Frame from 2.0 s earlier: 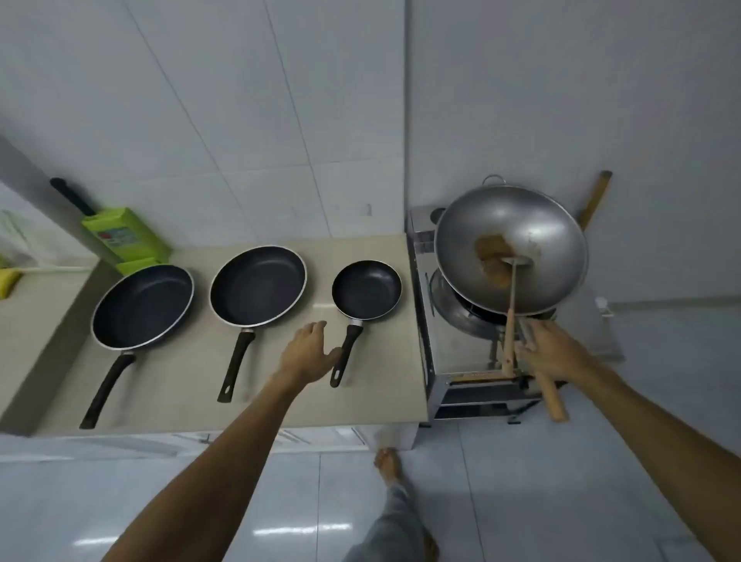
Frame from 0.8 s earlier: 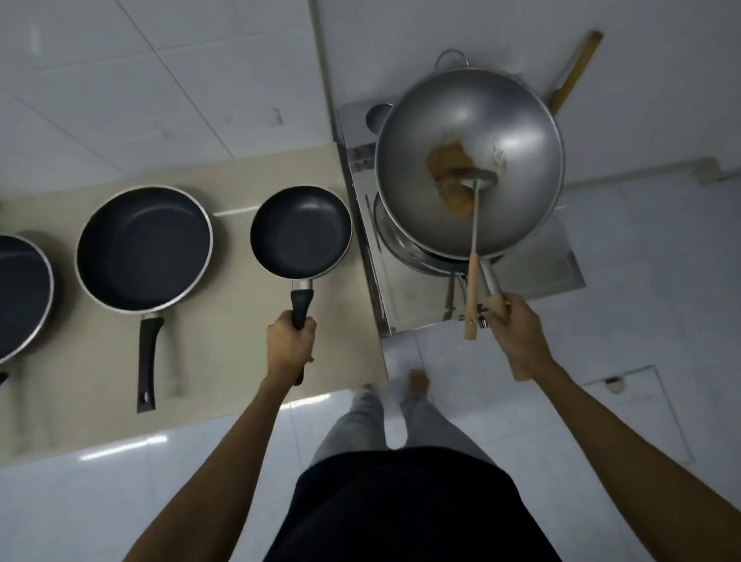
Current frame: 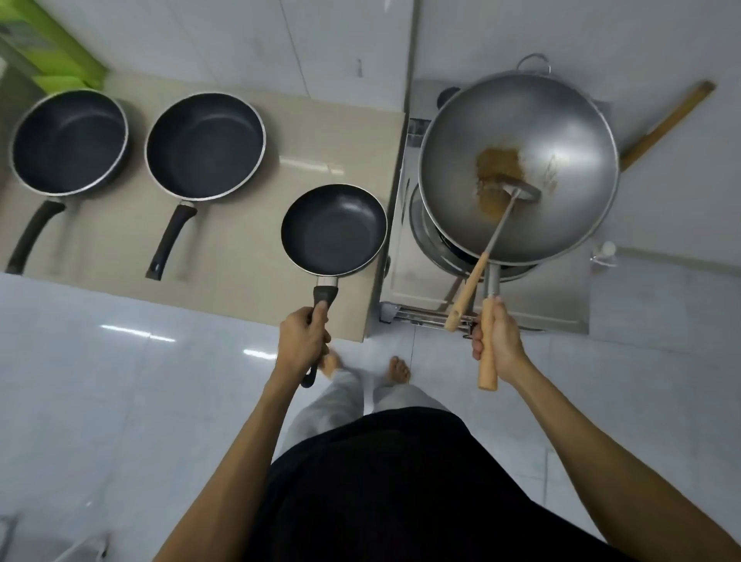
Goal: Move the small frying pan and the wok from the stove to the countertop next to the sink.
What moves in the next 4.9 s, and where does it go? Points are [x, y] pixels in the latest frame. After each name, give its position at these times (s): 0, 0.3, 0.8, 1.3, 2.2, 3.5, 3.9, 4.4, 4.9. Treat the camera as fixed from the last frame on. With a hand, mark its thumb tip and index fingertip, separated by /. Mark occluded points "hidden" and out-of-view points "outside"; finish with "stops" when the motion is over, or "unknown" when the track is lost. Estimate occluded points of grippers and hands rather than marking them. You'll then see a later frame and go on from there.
small black frying pan: [335, 231] [294, 238] [106, 287] outside outside outside outside outside outside
steel wok with wooden handle and spatula: [519, 169] [507, 183] [371, 183] [104, 142] outside outside outside outside outside
left hand: [321, 303]/[324, 328] [293, 314]/[305, 333] [110, 377]/[134, 390] outside outside outside outside outside outside
right hand: [496, 297]/[477, 323] [489, 312]/[475, 342] [348, 343]/[343, 373] [85, 317]/[110, 343] outside outside outside outside outside

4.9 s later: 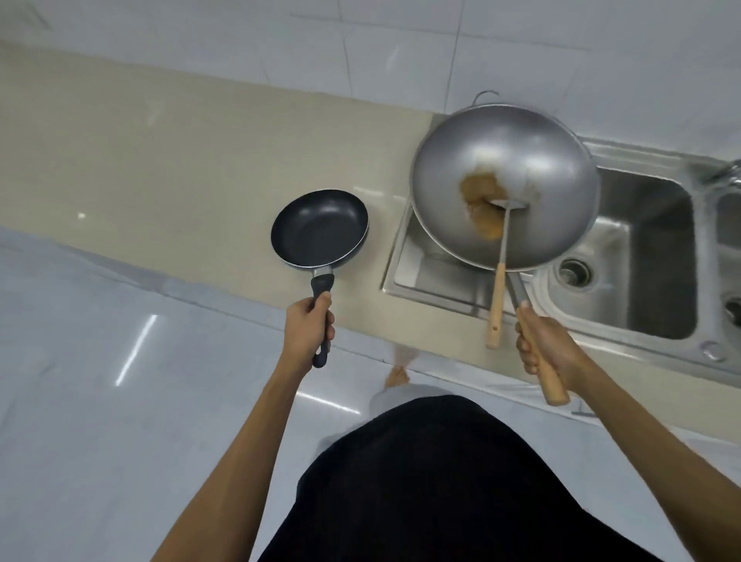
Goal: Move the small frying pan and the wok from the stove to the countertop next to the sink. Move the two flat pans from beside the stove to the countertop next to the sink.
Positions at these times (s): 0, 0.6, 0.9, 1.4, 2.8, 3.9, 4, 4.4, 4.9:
small black frying pan: [320, 229] [338, 169] stops
left hand: [326, 300]/[329, 318] [322, 228]/[321, 239] [315, 239]/[315, 241] [333, 231]/[335, 213] outside outside outside outside outside
right hand: [522, 298]/[519, 331] [461, 288]/[460, 306] [448, 303]/[461, 311] [451, 298]/[478, 306] outside outside outside outside outside

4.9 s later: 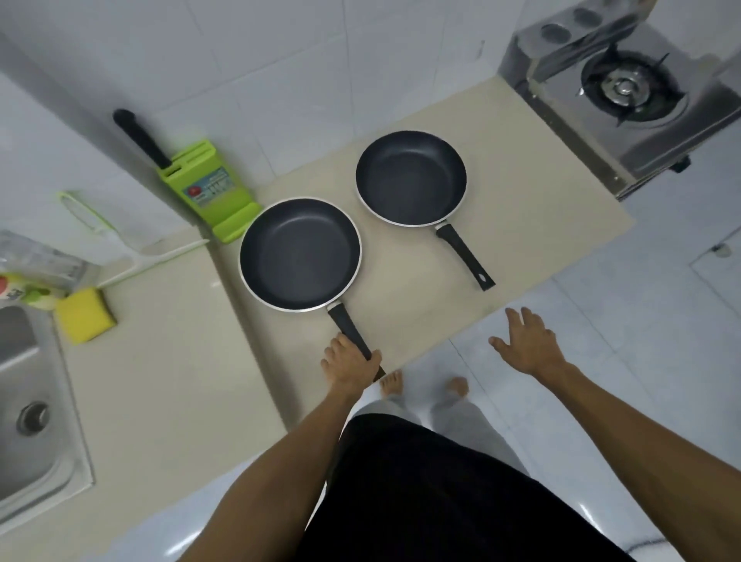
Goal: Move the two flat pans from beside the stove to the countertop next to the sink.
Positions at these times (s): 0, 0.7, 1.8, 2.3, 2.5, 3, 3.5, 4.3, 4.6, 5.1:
large black flat pan with silver rim: [300, 255] [300, 253] [302, 238] [300, 238] [299, 245] [156, 371] outside outside outside outside
large black flat pan with silver rim: [411, 178] [411, 178] [410, 177] [412, 172] [417, 171] [325, 202] [179, 344] outside outside outside
left hand: [377, 351]/[343, 343] [375, 349]/[366, 352] [358, 292]/[375, 297] [361, 291]/[378, 296] [370, 310]/[388, 316] [278, 461]/[305, 464] outside outside outside outside
right hand: [492, 337]/[514, 311] [464, 276]/[468, 252] [449, 232]/[452, 257] [455, 224]/[458, 242] [465, 225]/[470, 244] [397, 283]/[408, 308] [279, 448]/[303, 474] outside outside outside

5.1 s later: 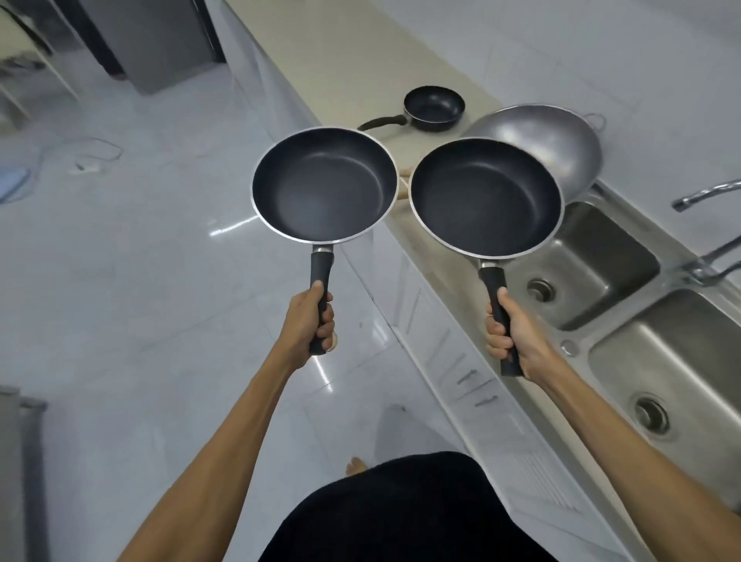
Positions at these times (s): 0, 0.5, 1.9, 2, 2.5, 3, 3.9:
large black flat pan with silver rim: [325, 185] [289, 88] outside outside outside outside [342, 6]
large black flat pan with silver rim: [486, 198] [407, 96] [367, 36] [372, 34] [383, 41] [380, 43] [375, 38]
left hand: [320, 285]/[329, 306] [282, 161]/[289, 176] [273, 38]/[269, 45] [279, 33]/[276, 41] [295, 25]/[289, 32] [302, 22]/[296, 27] [298, 44]/[301, 47]
right hand: [500, 290]/[495, 316] [418, 164]/[414, 183] [348, 75]/[337, 79] [353, 71]/[341, 76] [350, 76]/[338, 84] [344, 74]/[331, 84] [321, 78]/[331, 87]

